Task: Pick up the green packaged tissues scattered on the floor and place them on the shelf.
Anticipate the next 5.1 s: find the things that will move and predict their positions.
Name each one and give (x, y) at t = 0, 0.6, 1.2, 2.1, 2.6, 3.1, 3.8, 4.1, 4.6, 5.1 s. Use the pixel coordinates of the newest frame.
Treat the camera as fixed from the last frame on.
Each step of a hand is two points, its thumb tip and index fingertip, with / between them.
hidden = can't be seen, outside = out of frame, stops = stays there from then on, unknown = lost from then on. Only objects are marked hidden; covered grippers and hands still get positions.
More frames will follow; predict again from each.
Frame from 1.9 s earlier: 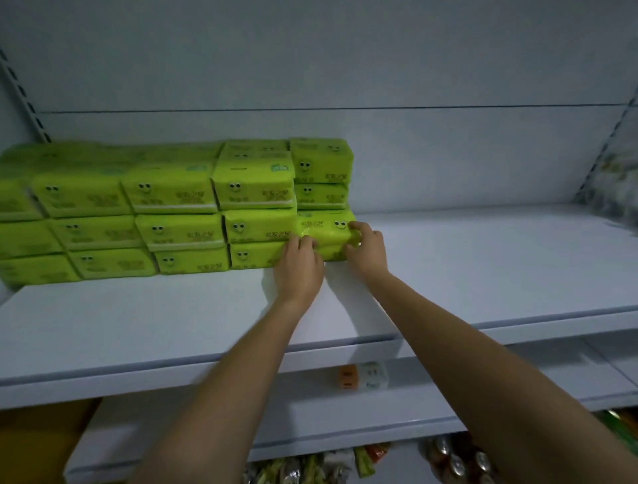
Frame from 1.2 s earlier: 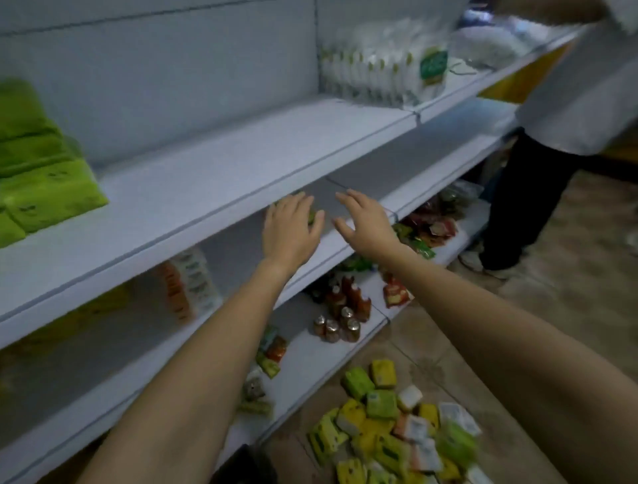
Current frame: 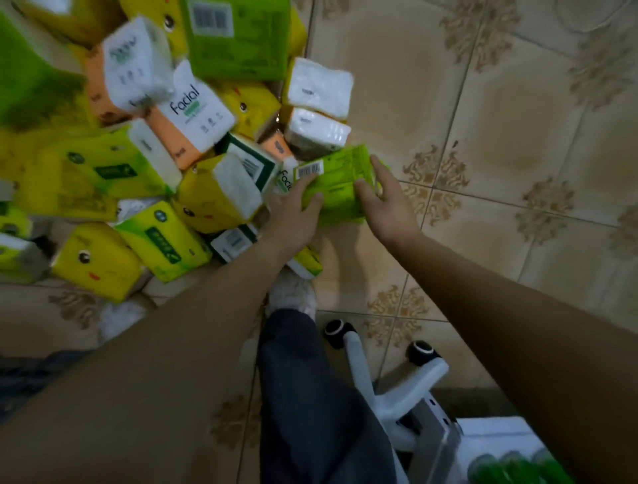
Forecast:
green tissue pack: hidden (358, 188) (358, 188) (358, 188) (358, 188) (358, 188) (358, 188) (357, 177) (471, 41) hidden

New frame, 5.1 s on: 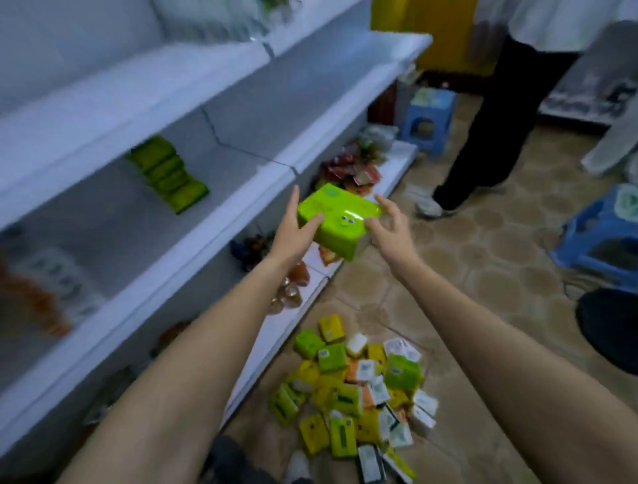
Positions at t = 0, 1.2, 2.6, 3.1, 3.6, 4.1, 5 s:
green tissue pack: (339, 219) outside hidden hidden hidden hidden outside
green tissue pack: (403, 372) (403, 372) (403, 372) (398, 358) (393, 350) (286, 227) outside
left hand: (320, 216)/(295, 189) outside (385, 309)/(377, 298) (399, 368)/(381, 350) (383, 341)/(375, 351) (274, 230)/(261, 220) outside
right hand: (360, 221)/(368, 199) outside (409, 305)/(414, 289) (407, 361)/(415, 351) (398, 341)/(404, 337) (294, 224)/(295, 207) outside

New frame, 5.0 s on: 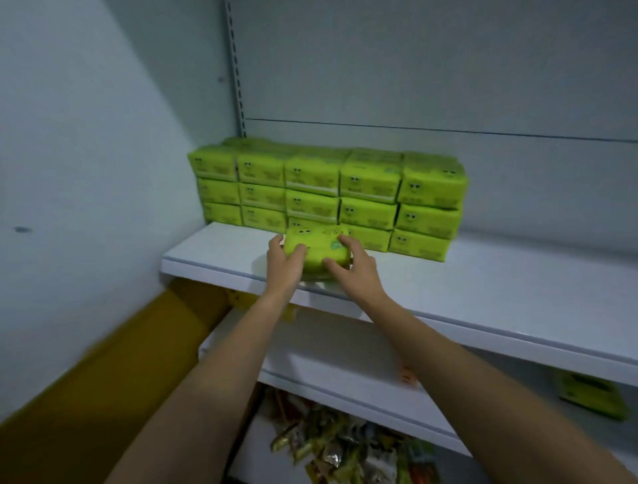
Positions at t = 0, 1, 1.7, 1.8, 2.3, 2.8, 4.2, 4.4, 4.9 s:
green tissue pack: (317, 250) (198, 226) stops
green tissue pack: outside outside outside outside outside outside (283, 249) (234, 216) (204, 200)
left hand: (301, 246)/(284, 234) (192, 242)/(184, 234) outside/(500, 479) outside outside outside (246, 242)/(241, 225) (200, 209)/(191, 201) (174, 203)/(168, 202)
right hand: (323, 259)/(337, 236) (220, 247)/(232, 220) outside outside outside outside (290, 263)/(300, 232) (237, 227)/(244, 205) (195, 219)/(206, 193)

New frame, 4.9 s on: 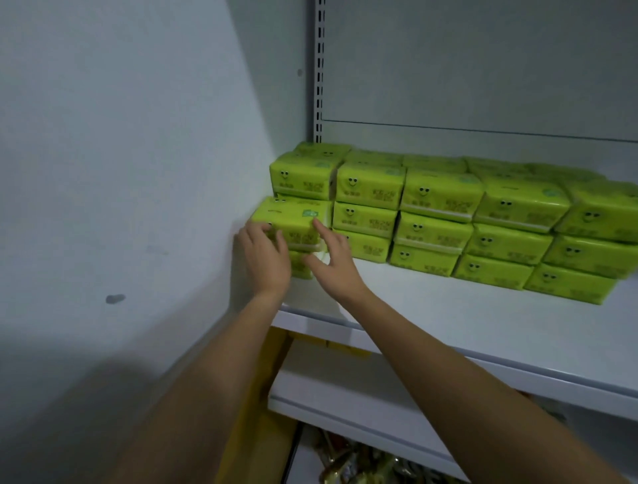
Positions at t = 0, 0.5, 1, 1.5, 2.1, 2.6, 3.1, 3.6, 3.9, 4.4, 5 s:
green tissue pack: outside outside outside outside outside outside outside outside (443, 304) (297, 191) (283, 183)
left hand: (275, 232)/(264, 229) (336, 282)/(315, 261) outside outside outside outside outside outside (426, 334)/(414, 313) (272, 203)/(265, 192) (316, 249)/(305, 225)
right hand: (305, 253)/(312, 218) (370, 313)/(377, 269) outside outside outside outside outside outside (515, 387)/(527, 320) (321, 218)/(329, 183) (348, 262)/(356, 229)

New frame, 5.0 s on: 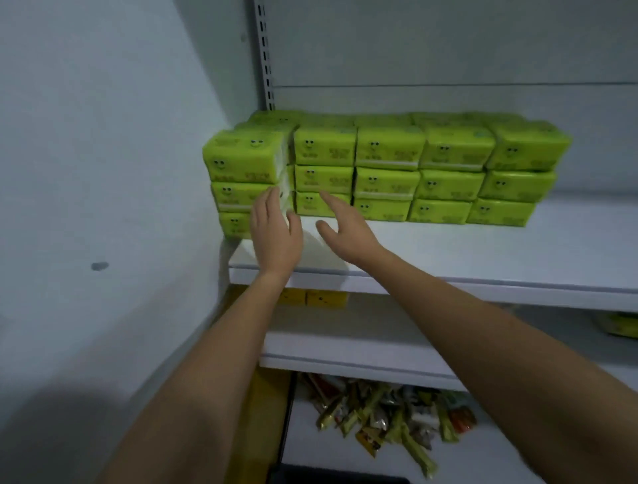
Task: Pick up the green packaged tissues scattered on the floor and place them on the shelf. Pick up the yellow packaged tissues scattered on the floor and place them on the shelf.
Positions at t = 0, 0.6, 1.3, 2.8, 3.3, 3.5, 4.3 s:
yellow tissue pack with face: outside outside outside outside outside outside (344, 291)
left hand: (288, 210)/(275, 191) outside/(628, 397) outside outside outside outside/(445, 477) (328, 290)/(321, 282)
right hand: (318, 219)/(323, 189) outside outside outside outside outside (353, 304)/(365, 281)

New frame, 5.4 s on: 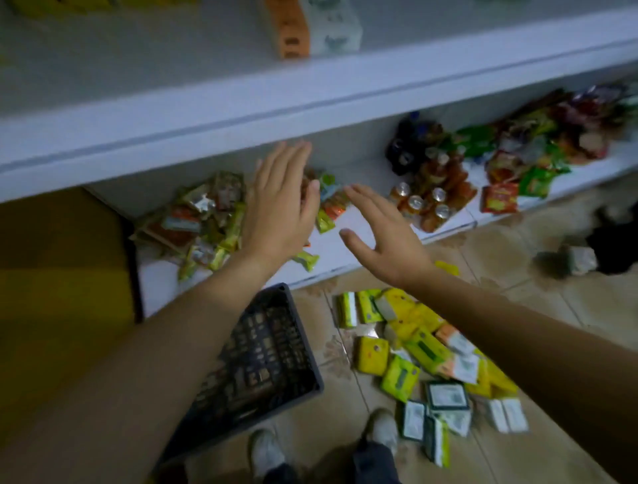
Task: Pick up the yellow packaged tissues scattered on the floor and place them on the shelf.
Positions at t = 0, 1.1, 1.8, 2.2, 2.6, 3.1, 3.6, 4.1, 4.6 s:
yellow tissue pack with face: (372, 355) (377, 359) (395, 304) (322, 362) outside outside outside outside hidden
left hand: (313, 181)/(303, 151) (373, 346)/(369, 332) (379, 291)/(367, 272) (260, 362)/(228, 305) outside outside outside (224, 169)/(198, 119) (400, 321)/(390, 303)
right hand: (338, 228)/(344, 189) (377, 374)/(385, 347) (417, 313)/(426, 289) (337, 410)/(362, 291) outside outside outside (270, 209)/(267, 140) (426, 340)/(431, 317)

